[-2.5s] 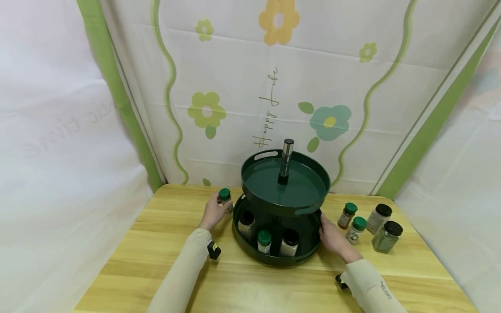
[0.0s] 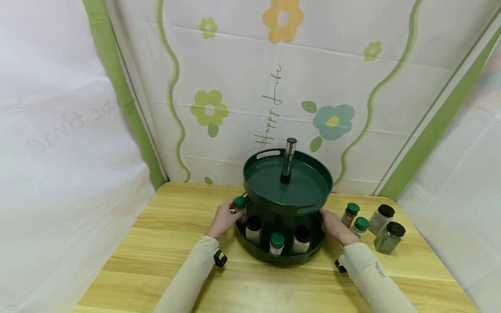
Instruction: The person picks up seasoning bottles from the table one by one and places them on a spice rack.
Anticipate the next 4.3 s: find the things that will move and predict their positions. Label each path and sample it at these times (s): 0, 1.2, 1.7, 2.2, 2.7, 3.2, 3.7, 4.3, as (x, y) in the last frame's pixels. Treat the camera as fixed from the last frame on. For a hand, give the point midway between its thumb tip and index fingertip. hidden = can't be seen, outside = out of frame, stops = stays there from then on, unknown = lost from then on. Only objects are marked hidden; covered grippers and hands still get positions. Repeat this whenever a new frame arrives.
left hand: (243, 210) (243, 209) (238, 200) (237, 185) (238, 175) (244, 174) stops
right hand: (319, 213) (319, 212) (322, 212) (331, 215) (348, 214) (361, 221) (364, 225) (360, 229)

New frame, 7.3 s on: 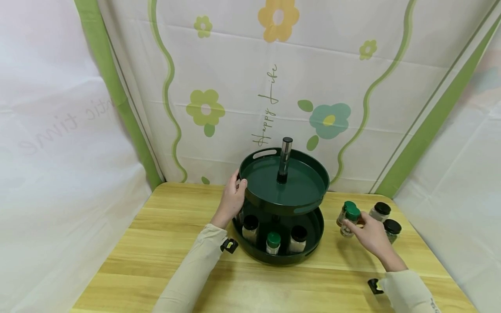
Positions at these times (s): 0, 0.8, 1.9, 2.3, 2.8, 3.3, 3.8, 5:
green-capped bottle with white label: (349, 222) (349, 221) (349, 219) (347, 215) (347, 199) (348, 187) (343, 177) (320, 178)
right hand: (350, 221) (350, 220) (349, 218) (347, 214) (348, 198) (349, 185) (341, 176) (319, 179)

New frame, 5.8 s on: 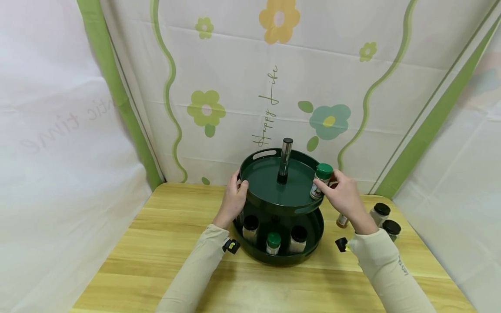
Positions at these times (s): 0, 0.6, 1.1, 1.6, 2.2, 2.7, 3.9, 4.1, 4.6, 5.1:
black-lidded jar of green herbs: (391, 230) (391, 230) (391, 230) (391, 230) (391, 230) (391, 230) (383, 235) (383, 238) stops
right hand: (320, 181) (320, 180) (329, 180) (348, 188) (362, 199) (382, 210) (392, 230) (392, 232) stops

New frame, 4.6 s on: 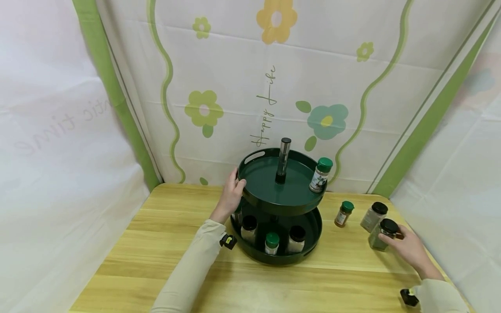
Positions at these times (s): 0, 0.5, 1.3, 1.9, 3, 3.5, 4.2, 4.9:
black-lidded jar of green herbs: (383, 235) (384, 236) (384, 238) (379, 230) (377, 231) (374, 225) (369, 218) (356, 208)
right hand: (389, 232) (389, 233) (387, 237) (381, 226) (377, 220) (374, 215) (365, 208) (355, 196)

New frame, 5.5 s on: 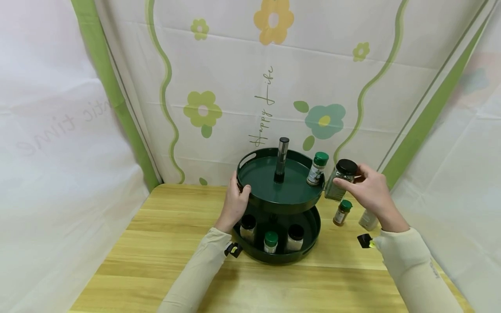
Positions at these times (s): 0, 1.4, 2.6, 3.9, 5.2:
black-lidded jar of green herbs: (341, 180) (313, 173) stops
right hand: (344, 179) (315, 171) (320, 175) (356, 201) (347, 202)

